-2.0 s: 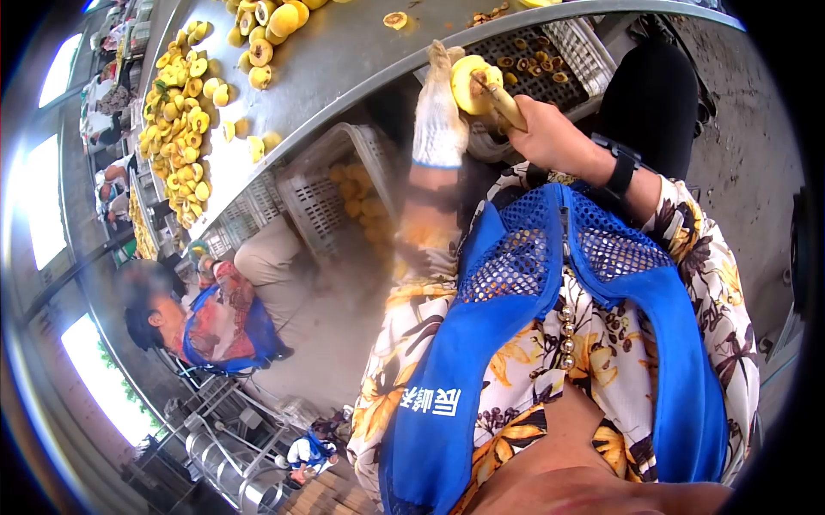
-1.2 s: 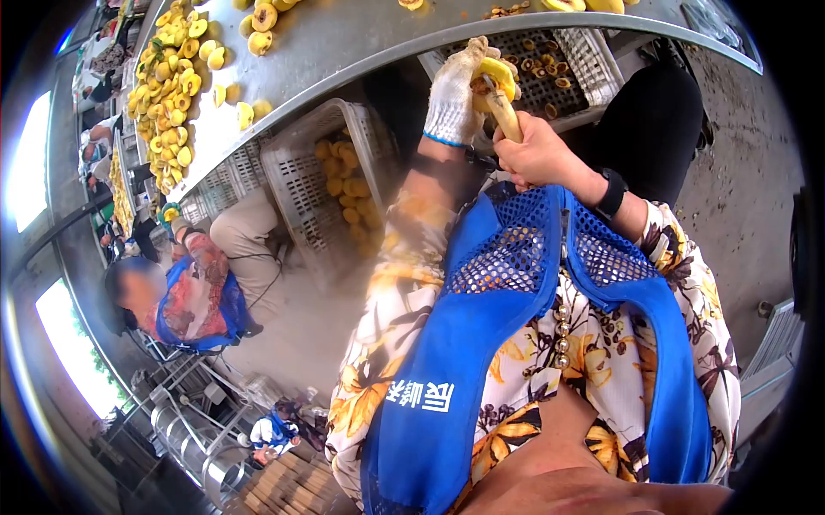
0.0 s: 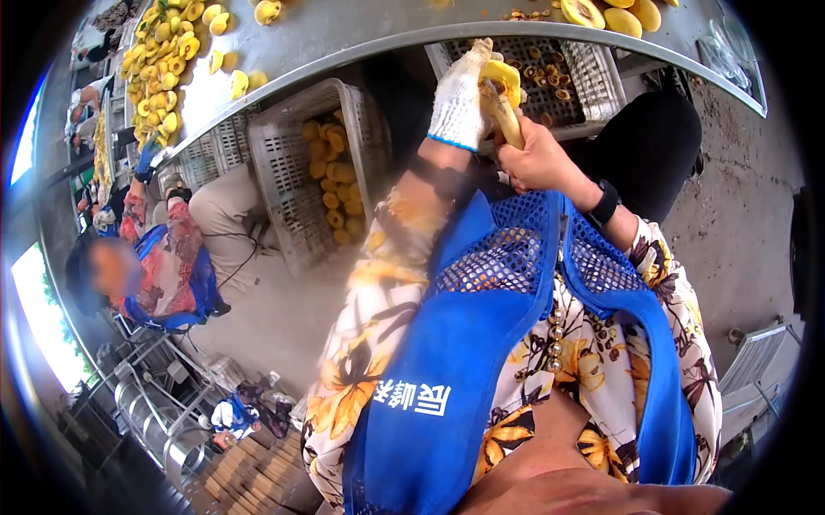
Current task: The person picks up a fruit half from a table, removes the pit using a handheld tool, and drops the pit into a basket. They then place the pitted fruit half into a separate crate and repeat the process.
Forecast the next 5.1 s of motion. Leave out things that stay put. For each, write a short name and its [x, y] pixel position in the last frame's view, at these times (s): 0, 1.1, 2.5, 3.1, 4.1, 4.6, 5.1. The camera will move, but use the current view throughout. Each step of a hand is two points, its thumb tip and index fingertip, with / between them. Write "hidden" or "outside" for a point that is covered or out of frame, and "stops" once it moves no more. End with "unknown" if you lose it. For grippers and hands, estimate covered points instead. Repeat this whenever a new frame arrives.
wooden-handled pitting tool: [507, 120] [513, 99] [555, 38] [540, 91] [528, 110] [522, 116] [520, 119]
yellow peach half: [500, 85] [383, 86] hidden hidden hidden hidden hidden
yellow peach half: [581, 12] [581, 12] [521, 56] [526, 57] [526, 74] [517, 83] [521, 85]
left hand: [481, 44]/[497, 60] [357, 63]/[382, 65] [510, 27]/[522, 33] [516, 43]/[512, 32] [532, 81]/[526, 69] [511, 61]/[516, 59] [517, 56]/[524, 63]
right hand: [500, 148]/[498, 138] [504, 146]/[501, 139] [542, 58]/[554, 41] [535, 115]/[553, 111] [524, 130]/[533, 127] [513, 140]/[513, 136] [511, 147]/[504, 141]

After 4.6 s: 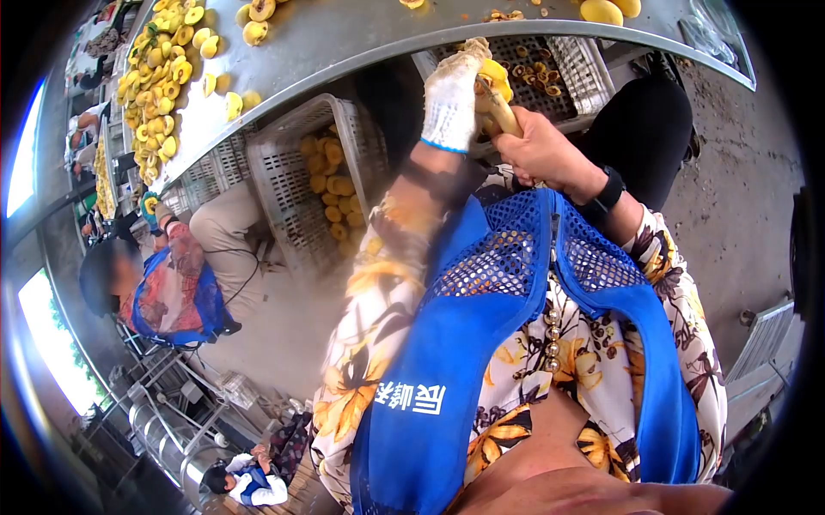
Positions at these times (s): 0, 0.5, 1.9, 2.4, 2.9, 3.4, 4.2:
wooden-handled pitting tool: [501, 113] [499, 116] [568, 41] outside [493, 78] [493, 96] [494, 102]
yellow peach half: hidden hidden outside [501, 8] [453, 57] [464, 76] [485, 69]
left hand: [485, 58]/[490, 56] [490, 53]/[498, 59] outside [465, 9]/outside [379, 21]/[444, 24] [414, 18]/[473, 43] [447, 38]/[477, 47]
right hand: [494, 138]/[494, 134] [492, 146]/[485, 140] [551, 54]/[557, 40] [529, 5]/[520, 13] [493, 106]/[510, 95] [507, 124]/[513, 110] [489, 136]/[486, 126]

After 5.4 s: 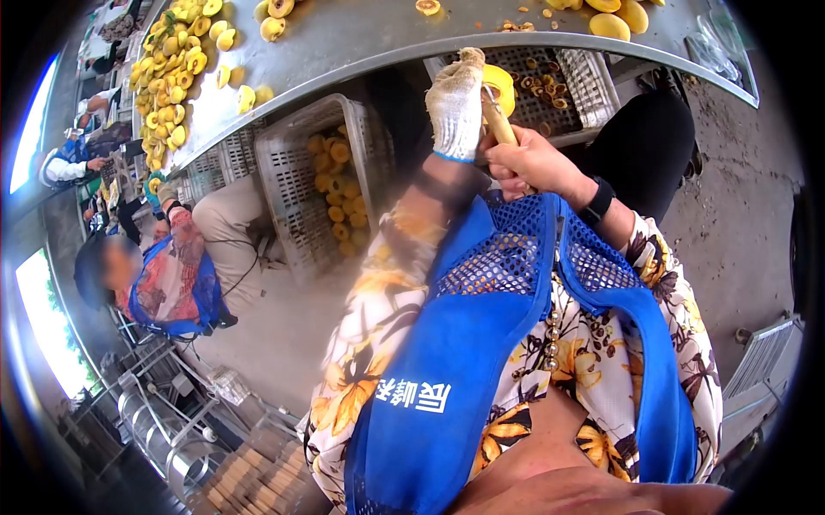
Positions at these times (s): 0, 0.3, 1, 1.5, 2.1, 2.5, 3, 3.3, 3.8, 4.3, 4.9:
wooden-handled pitting tool: [498, 122] [501, 120] [537, 87] [513, 76] [527, 94] [494, 114] [486, 130] [519, 115] [513, 111] [616, 77] [551, 59]
yellow peach half: [496, 91] [505, 91] [451, 77] [485, 78] [464, 75] [477, 79] [475, 86] [442, 72] hidden hidden hidden
yellow peach half: outside outside outside outside outside outside outside outside outside outside [510, 71]
left hand: [477, 59]/[485, 70] [489, 61]/[492, 67] [411, 47]/[442, 53] [447, 50]/[481, 55] [407, 51]/[450, 54] [429, 47]/[456, 52] [415, 51]/[462, 58] [392, 61]/[413, 51] [327, 44]/[322, 43] outside [473, 53]/[511, 55]
right hand: [490, 157]/[484, 147] [492, 157]/[485, 147] [523, 124]/[516, 121] [487, 96]/[499, 83] [515, 118]/[524, 107] [491, 141]/[505, 134] [490, 172]/[486, 168] [528, 135]/[543, 130] [520, 128]/[532, 122] [591, 86]/[585, 83] [531, 74]/[540, 57]

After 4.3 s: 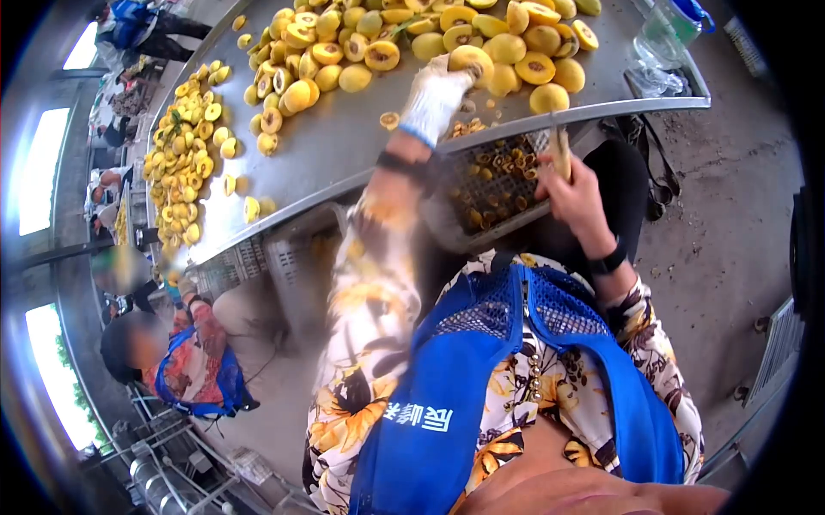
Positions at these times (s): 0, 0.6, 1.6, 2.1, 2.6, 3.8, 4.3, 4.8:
wooden-handled pitting tool: [561, 152] [507, 153] [485, 204] [481, 211] [479, 213] [508, 178] [481, 175] [480, 178]
yellow peach half: [470, 64] [475, 173] [475, 182] [468, 192] [475, 183] [406, 221] [464, 194] [451, 208]
left hand: [479, 75]/[472, 68] [443, 169]/[474, 160] [471, 174]/[463, 162] [446, 164]/[460, 172] [463, 161]/[467, 167] [380, 192]/[404, 201] [447, 186]/[448, 176] [427, 197]/[431, 191]
right hand: [541, 167]/[538, 165] [492, 172]/[498, 153] [491, 225]/[498, 214] [483, 231]/[482, 222] [475, 240]/[471, 233] [486, 199]/[489, 182] [474, 193]/[480, 179] [476, 204]/[482, 204]

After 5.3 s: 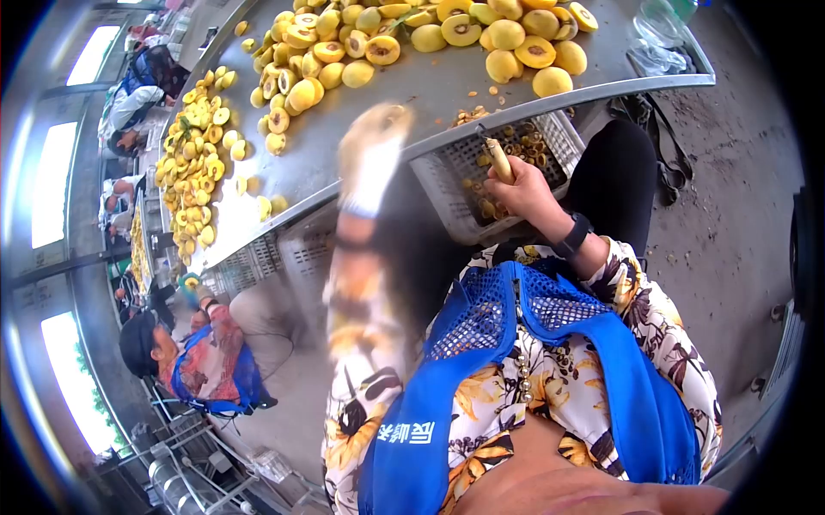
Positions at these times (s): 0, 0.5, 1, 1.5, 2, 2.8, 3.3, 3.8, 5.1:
wooden-handled pitting tool: [498, 157] [547, 157] [471, 177] [469, 191] [469, 201] [480, 180] [527, 163] [468, 176] [456, 206]
yellow peach half: [504, 66] [486, 70] [447, 161] [454, 162] [464, 168] hidden hidden hidden hidden
yellow peach half: [505, 35] [505, 35] [505, 35] [505, 35] [505, 35] [505, 35] [473, 54] [432, 159] [435, 179]
left hand: [398, 126]/[398, 120] [488, 76]/[490, 68] [422, 139]/[437, 137] [432, 146]/[446, 143] [441, 149]/[455, 149] [415, 92]/[407, 82] [472, 52]/[475, 45] [402, 134]/[436, 134] [419, 149]/[443, 159]
right hand: [490, 182]/[496, 179] [528, 173]/[536, 165] [470, 199]/[486, 190] [472, 213]/[483, 204] [467, 228]/[467, 228] [474, 202]/[480, 203] [514, 182]/[517, 179] [471, 196]/[484, 189] [461, 240]/[459, 232]

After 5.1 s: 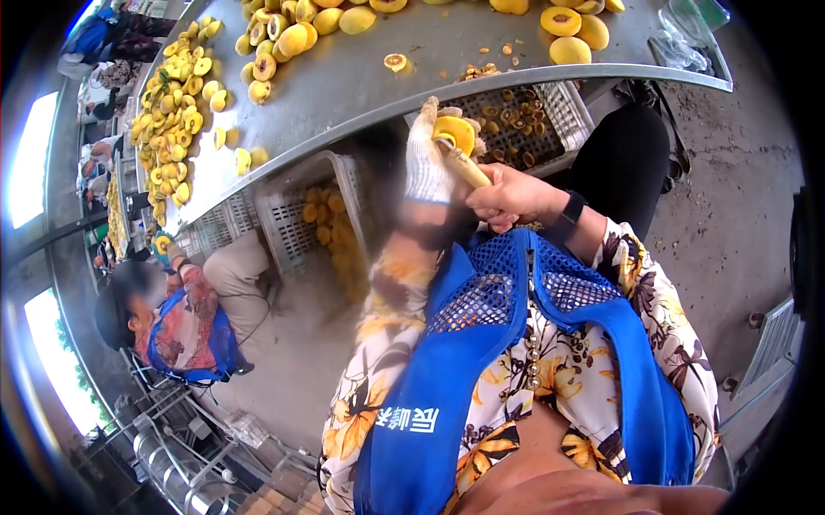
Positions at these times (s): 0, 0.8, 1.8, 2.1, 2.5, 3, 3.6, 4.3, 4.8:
wooden-handled pitting tool: [467, 167] [478, 170] [505, 82] [493, 118] [480, 144] [480, 151] [471, 162] [479, 182] [483, 164]
yellow peach half: hidden hidden [467, 103] [453, 114] [453, 124] [458, 128] [467, 132] hidden hidden
left hand: [430, 102]/[455, 114] [284, 155]/[281, 164] [440, 83]/[451, 81] [420, 98]/[447, 95] [433, 109]/[446, 100] [430, 102]/[452, 107] [446, 100]/[464, 110] [313, 186]/[319, 195] [302, 34]/[283, 24]
right hand: [470, 205]/[467, 197] [476, 196]/[482, 195] [480, 106]/[483, 82] [482, 139]/[499, 131] [478, 166]/[491, 158] [474, 173]/[479, 170] [469, 192]/[465, 185] [488, 201]/[496, 191] [486, 184]/[494, 176]

